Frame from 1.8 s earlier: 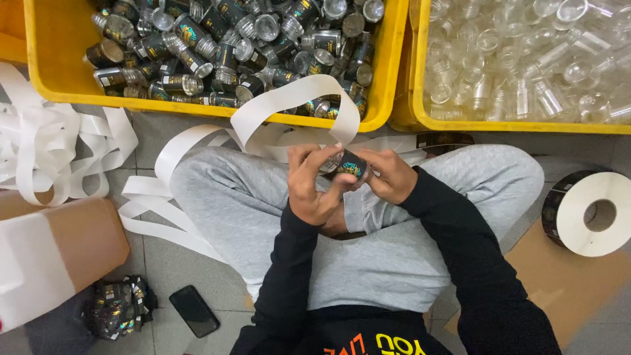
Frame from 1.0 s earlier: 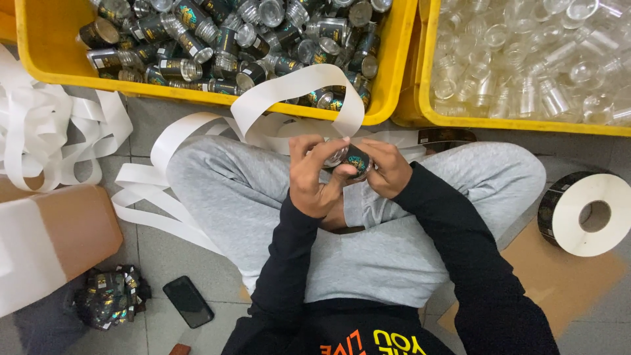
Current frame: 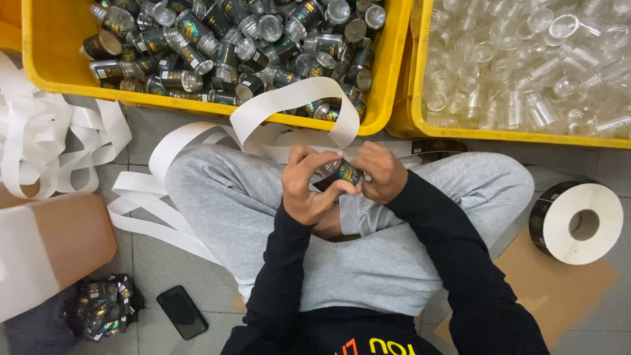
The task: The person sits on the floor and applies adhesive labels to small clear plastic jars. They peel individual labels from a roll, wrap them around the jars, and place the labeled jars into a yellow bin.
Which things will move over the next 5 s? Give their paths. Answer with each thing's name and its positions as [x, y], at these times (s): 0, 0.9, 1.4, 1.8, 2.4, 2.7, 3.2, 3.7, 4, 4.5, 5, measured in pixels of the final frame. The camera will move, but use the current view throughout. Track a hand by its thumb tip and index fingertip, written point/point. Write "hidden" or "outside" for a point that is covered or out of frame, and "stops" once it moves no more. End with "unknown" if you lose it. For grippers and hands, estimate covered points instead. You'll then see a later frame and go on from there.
left hand: [357, 187]/[339, 152] [356, 182]/[344, 151] [353, 184]/[340, 152] [354, 184]/[342, 153] [366, 190]/[346, 151] [367, 191]/[347, 153] [356, 174]/[344, 145] [355, 181]/[341, 148] [352, 176]/[338, 148] [348, 166]/[325, 142] [358, 174]/[333, 142]
right hand: [350, 190]/[349, 168] [366, 178]/[358, 180] [363, 181]/[355, 188] [360, 192]/[341, 167] [362, 189]/[345, 172] [356, 192]/[345, 177] [360, 169]/[349, 178] [358, 164]/[347, 181] [356, 169]/[352, 184] [348, 170]/[344, 163] [348, 162]/[348, 156]

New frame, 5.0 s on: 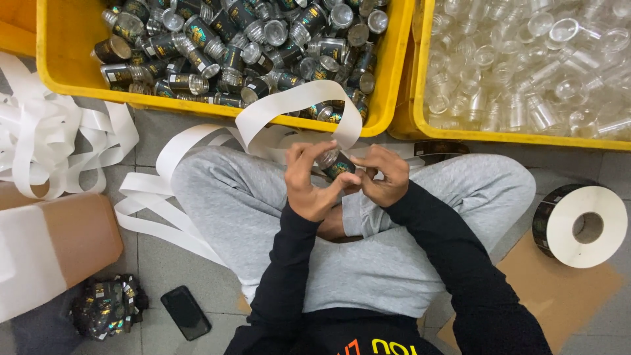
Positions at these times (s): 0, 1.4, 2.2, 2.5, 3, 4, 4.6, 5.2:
small jar with black label: [336, 165] [342, 178] [327, 182] [340, 168] [224, 17] hidden hidden hidden
white label backing strip: [298, 98] [298, 98] [298, 98] [298, 98] [298, 98] [296, 88] [340, 143] [322, 136]
left hand: [359, 174]/[335, 142] [363, 196]/[353, 165] [349, 191]/[339, 171] [354, 178]/[348, 153] [174, 41]/[183, 9] [351, 154]/[361, 140] [322, 155]/[324, 145] [269, 148]/[259, 144]
right hand: [350, 162]/[349, 157] [353, 176]/[355, 159] [344, 186]/[344, 182] [348, 174]/[353, 157] [372, 146]/[375, 133] [422, 125]/[421, 118] [384, 150]/[391, 120] [398, 118]/[425, 99]

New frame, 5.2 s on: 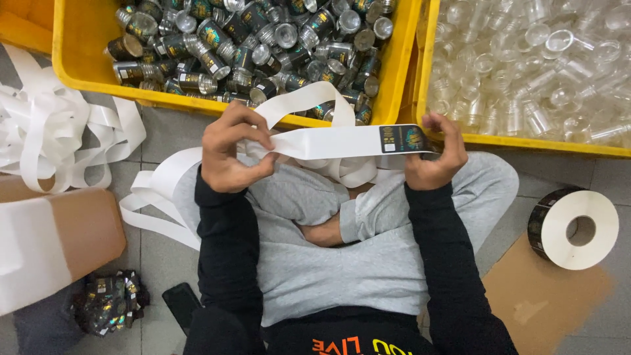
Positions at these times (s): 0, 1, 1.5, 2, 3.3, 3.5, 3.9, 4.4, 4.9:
white label backing strip: [330, 142] [324, 125] [309, 103] [310, 103] [307, 104] [307, 105] [306, 105] [313, 104] [324, 112]
black adhesive label: [405, 139] [407, 123] [376, 127] [374, 135] [361, 121] [362, 123] [361, 124] [362, 125] [372, 130]
left hand: [281, 152]/[272, 148] [289, 149]/[284, 140] [370, 154]/[358, 135] [365, 147]/[356, 119] [380, 163]/[374, 153] [377, 162]/[373, 156] [372, 163]/[374, 157] [373, 165]/[375, 157] [373, 169]/[375, 162]
right hand: [403, 128]/[429, 111] [417, 119]/[442, 102] [367, 146]/[398, 103] [387, 168]/[405, 105] [379, 165]/[387, 122] [378, 168]/[387, 123] [377, 170]/[384, 124] [377, 171]/[382, 125] [378, 169]/[379, 130]

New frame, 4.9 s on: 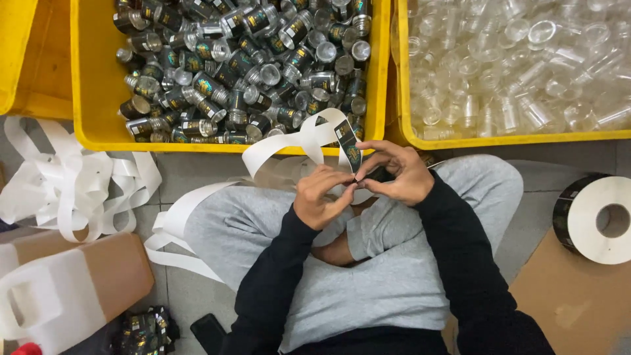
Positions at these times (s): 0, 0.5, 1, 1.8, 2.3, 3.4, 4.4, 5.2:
white label backing strip: [304, 136] [302, 136] [298, 132] [323, 129] [344, 144] [280, 142] stops
black adhesive label: [349, 147] [347, 147] [334, 150] [224, 179] [255, 160] [338, 166] [314, 156] [327, 149]
small clear plastic jar: hidden hidden hidden hidden hidden hidden [468, 107] [379, 124]
left hand: [356, 184]/[356, 177] [353, 184]/[353, 178] [326, 174]/[328, 166] [145, 217]/[151, 182] [223, 192]/[190, 158] [332, 187]/[321, 142] [300, 172]/[263, 113] [325, 171]/[310, 134]
right hand: [364, 183]/[356, 145] [364, 185]/[355, 145] [364, 179]/[359, 137] [361, 185]/[347, 148] [384, 163]/[382, 135] [358, 197]/[350, 147] [469, 128]/[485, 100] [386, 157]/[382, 86]

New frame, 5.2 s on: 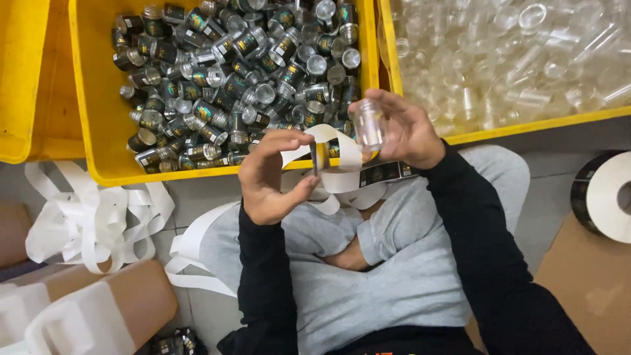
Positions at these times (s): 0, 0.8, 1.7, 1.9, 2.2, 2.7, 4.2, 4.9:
black adhesive label: [317, 156] [328, 160] [336, 160] [337, 162] [335, 160] [345, 165] [337, 156] [342, 166]
small clear plastic jar: [370, 126] [367, 150] [359, 142] [355, 150] [364, 150] [366, 147] [363, 147] [361, 156]
left hand: [318, 178]/[299, 144] [336, 168]/[335, 145] [339, 173]/[337, 149] [340, 176]/[336, 151] [337, 173]/[335, 149] [342, 180]/[342, 153] [337, 169]/[338, 145] [342, 180]/[339, 153]
right hand: [380, 158]/[368, 89] [366, 180]/[368, 123] [361, 171]/[357, 105] [357, 177]/[350, 117] [365, 177]/[358, 118] [367, 176]/[358, 116] [361, 178]/[369, 121] [361, 182]/[350, 130]

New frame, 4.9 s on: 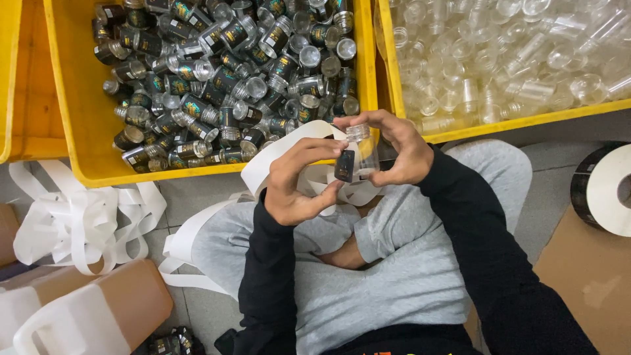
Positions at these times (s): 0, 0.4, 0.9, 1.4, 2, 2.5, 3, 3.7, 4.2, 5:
black adhesive label: [344, 165] [337, 160] [340, 160] [341, 165] [335, 161] [335, 155] [344, 163] [346, 169] [340, 154] [343, 154]
left hand: [344, 179]/[341, 152] [337, 172]/[336, 146] [340, 174]/[338, 148] [340, 179]/[337, 151] [335, 175]/[331, 149] [335, 167]/[335, 144] [342, 177]/[339, 150] [344, 184]/[339, 154] [336, 164]/[342, 143] [338, 164]/[347, 144]
right hand: [363, 179]/[351, 124] [365, 174]/[359, 116] [369, 173]/[360, 108] [364, 174]/[358, 115] [363, 171]/[354, 116] [363, 169]/[358, 109] [365, 171]/[358, 109] [365, 174]/[350, 115] [365, 170]/[358, 114] [363, 168]/[360, 114]

